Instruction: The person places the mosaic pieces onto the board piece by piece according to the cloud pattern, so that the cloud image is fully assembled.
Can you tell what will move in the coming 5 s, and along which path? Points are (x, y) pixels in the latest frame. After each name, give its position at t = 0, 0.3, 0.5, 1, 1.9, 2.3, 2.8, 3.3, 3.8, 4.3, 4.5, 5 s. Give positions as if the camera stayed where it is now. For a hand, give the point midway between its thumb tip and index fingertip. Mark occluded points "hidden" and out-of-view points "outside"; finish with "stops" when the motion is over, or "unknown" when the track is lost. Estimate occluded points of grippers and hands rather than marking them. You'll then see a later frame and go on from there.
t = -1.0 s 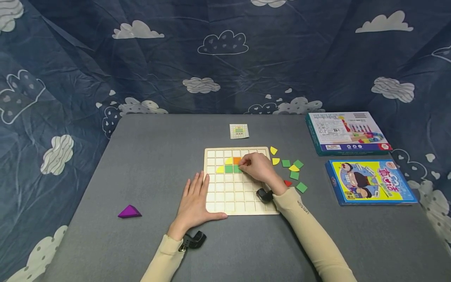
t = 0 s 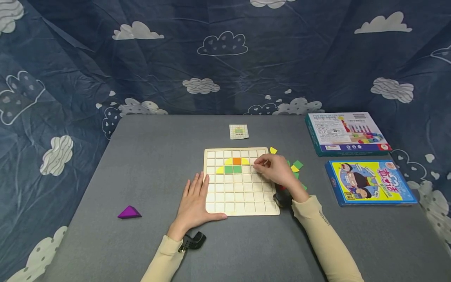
green square tile: hidden hidden hidden (285, 163) (286, 164) (285, 164) (272, 163) (252, 167) (246, 169) stops
right hand: (260, 166) (275, 161) (284, 159) (290, 161) (291, 163) (290, 164) (278, 163) (259, 166) (254, 167) stops

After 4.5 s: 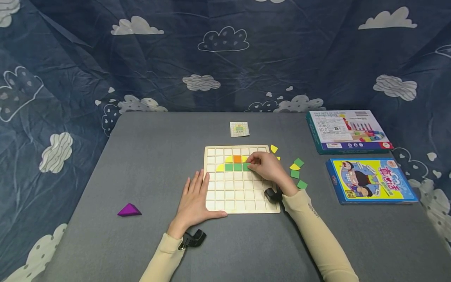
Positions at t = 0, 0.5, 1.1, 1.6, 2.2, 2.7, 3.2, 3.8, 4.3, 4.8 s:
right hand: (254, 165) (253, 164) (254, 165) (263, 161) (282, 155) (281, 148) (279, 148) (282, 148) stops

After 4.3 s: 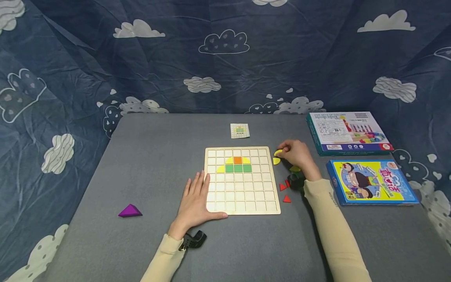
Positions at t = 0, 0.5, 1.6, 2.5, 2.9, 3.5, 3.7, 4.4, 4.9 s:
yellow quarter-circle tile: (278, 151) (276, 152) (255, 167) stops
right hand: (284, 152) (282, 153) (263, 167) (262, 167) (263, 168) (282, 158) (289, 157) (299, 167) (299, 168)

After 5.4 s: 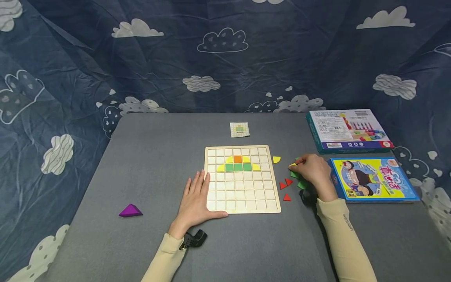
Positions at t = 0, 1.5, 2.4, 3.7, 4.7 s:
yellow quarter-circle tile: (293, 164) (256, 168) (222, 173) stops
right hand: (299, 167) (261, 169) (230, 172) (229, 176) (289, 153)

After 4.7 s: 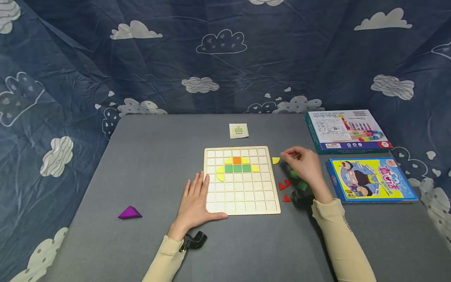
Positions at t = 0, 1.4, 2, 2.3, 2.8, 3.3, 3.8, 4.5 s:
green square tile: hidden (299, 160) (299, 162) (299, 162) (286, 161) (252, 167) (232, 174) (228, 177)
right hand: (289, 154) (304, 159) (304, 162) (304, 162) (291, 161) (259, 168) (240, 173) (236, 175)

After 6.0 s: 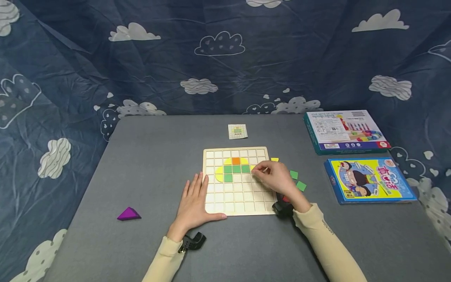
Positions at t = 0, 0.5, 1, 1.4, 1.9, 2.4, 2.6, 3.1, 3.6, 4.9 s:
green square tile: (294, 175) (294, 174) (294, 174) (294, 174) (292, 173) (267, 171) (254, 173) (237, 176) stops
right hand: (259, 171) (287, 166) (296, 172) (298, 173) (296, 173) (273, 172) (262, 173) (245, 175) stops

